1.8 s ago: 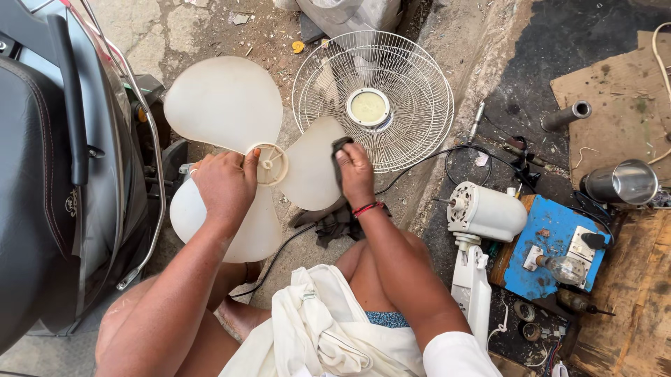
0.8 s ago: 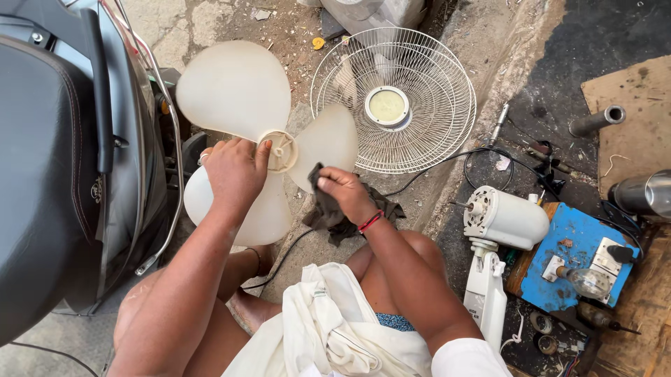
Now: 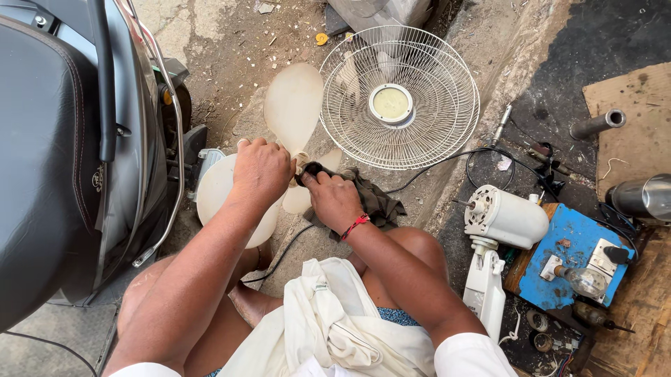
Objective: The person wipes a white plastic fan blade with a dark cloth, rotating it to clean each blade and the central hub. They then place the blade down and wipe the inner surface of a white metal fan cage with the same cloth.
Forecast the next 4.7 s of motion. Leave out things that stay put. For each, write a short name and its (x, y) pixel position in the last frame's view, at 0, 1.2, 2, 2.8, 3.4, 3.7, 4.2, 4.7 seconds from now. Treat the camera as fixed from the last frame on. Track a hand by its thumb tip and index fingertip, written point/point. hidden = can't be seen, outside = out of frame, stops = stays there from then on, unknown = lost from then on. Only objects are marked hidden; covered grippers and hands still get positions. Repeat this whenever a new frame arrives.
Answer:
white plastic three-blade fan propeller: (294, 168) (303, 168) (299, 179) (300, 164) (303, 170) (304, 169) (312, 165) (313, 167)
dark cloth rag: (354, 199) (358, 207) (363, 216) (357, 217) (360, 219) (363, 218) stops
left hand: (293, 162)/(278, 165) (298, 161)/(278, 170) (298, 168)/(276, 176) (295, 157)/(275, 163) (298, 162)/(276, 172) (299, 162)/(278, 172) (307, 162)/(288, 171) (306, 162)/(287, 169)
right hand: (313, 189)/(304, 177) (303, 194)/(306, 166) (320, 198)/(309, 183) (319, 205)/(315, 190) (315, 213)/(313, 193) (302, 212)/(307, 186) (307, 205)/(301, 179) (314, 199)/(310, 189)

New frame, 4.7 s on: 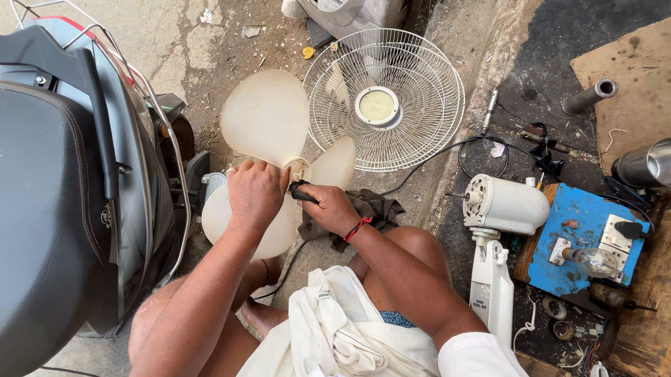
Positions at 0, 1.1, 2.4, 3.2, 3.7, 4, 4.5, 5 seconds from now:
right hand: (299, 202)/(296, 193) (307, 193)/(302, 177) (332, 170)/(330, 165) (314, 174)/(317, 169) (306, 188)/(307, 176) (310, 182)/(307, 176) stops

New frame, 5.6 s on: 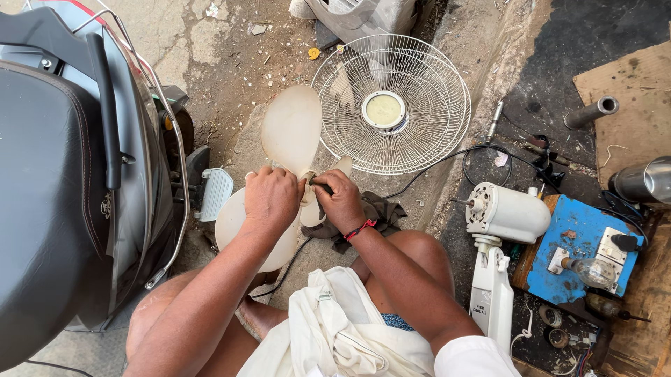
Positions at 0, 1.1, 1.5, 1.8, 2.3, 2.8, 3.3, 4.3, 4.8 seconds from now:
white plastic three-blade fan propeller: (305, 186) (304, 185) (310, 185) (311, 185) (314, 182) stops
left hand: (304, 181)/(286, 188) (303, 180)/(286, 187) (310, 184)/(293, 189) (312, 184)/(296, 188) stops
right hand: (313, 187)/(315, 181) (316, 190)/(314, 178) (322, 183)/(325, 178) (320, 183)/(323, 177) (326, 182)/(325, 175) (328, 176)/(335, 173) (323, 178)/(326, 174) (331, 179)/(328, 172) (329, 178)/(329, 172)

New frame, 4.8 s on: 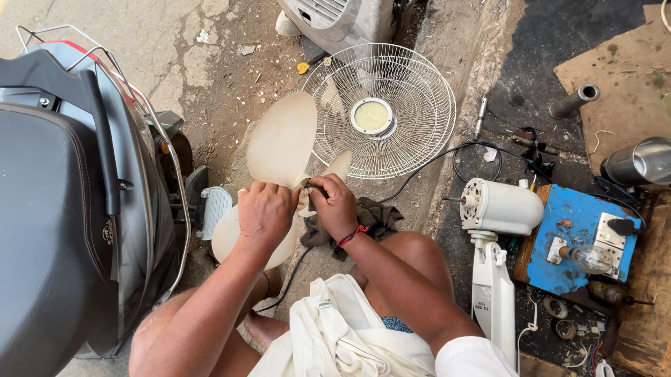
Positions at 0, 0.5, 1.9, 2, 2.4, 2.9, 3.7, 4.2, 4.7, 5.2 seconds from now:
left hand: (298, 192)/(283, 197) (298, 189)/(281, 196) (297, 187)/(283, 195) (297, 188)/(282, 196) (301, 191)/(284, 198) (299, 189)/(284, 196) (292, 181)/(278, 191) (294, 179)/(279, 191) (296, 184)/(281, 194) (300, 185)/(285, 193)

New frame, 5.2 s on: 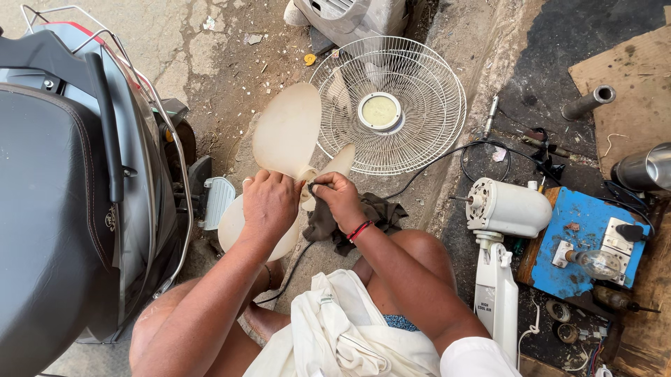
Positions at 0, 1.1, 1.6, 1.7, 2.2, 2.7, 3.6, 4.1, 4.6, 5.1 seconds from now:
white plastic three-blade fan propeller: (304, 185) (294, 171) (301, 175) (301, 173) (302, 171) (301, 177) (305, 185) (299, 188) (297, 191) (302, 188)
left hand: (301, 182)/(286, 189) (287, 165)/(272, 177) (295, 173)/(281, 180) (293, 172)/(280, 178) (294, 168)/(279, 175) (295, 171)/(281, 182) (303, 180)/(287, 189) (297, 179)/(280, 189) stops
right hand: (315, 185)/(314, 180) (317, 180)/(314, 169) (309, 186)/(310, 178) (307, 190)/(307, 181) (322, 179)/(323, 172) (311, 185)/(309, 178) (313, 188)/(317, 185) (312, 202)/(305, 192) (314, 205)/(307, 196) (316, 205)/(305, 200)

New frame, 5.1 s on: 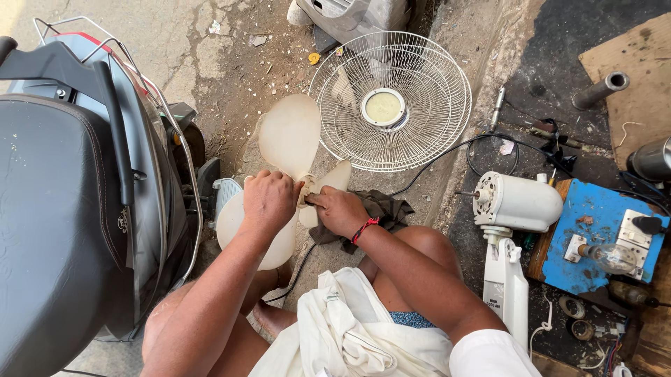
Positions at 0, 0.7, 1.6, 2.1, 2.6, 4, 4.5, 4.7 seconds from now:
white plastic three-blade fan propeller: (304, 190) (301, 184) (318, 175) (317, 173) (307, 189) (299, 183) (307, 188) (310, 191)
dark cloth rag: (361, 214) (356, 215) (362, 213) (367, 218) (371, 214) (366, 212) (373, 208) (373, 208)
left hand: (301, 181)/(284, 190) (295, 179)/(281, 189) (312, 187)/(296, 180) (319, 195)/(311, 173) (290, 187)/(288, 179) (289, 185)/(277, 180) (301, 190)/(287, 177) (304, 194)/(290, 180)
right hand: (319, 206)/(308, 201) (316, 203)/(306, 193) (330, 173)/(334, 179) (329, 170)/(335, 173) (313, 183)/(320, 184) (319, 187)/(317, 179) (317, 187)/(322, 179) (320, 188)/(329, 174)

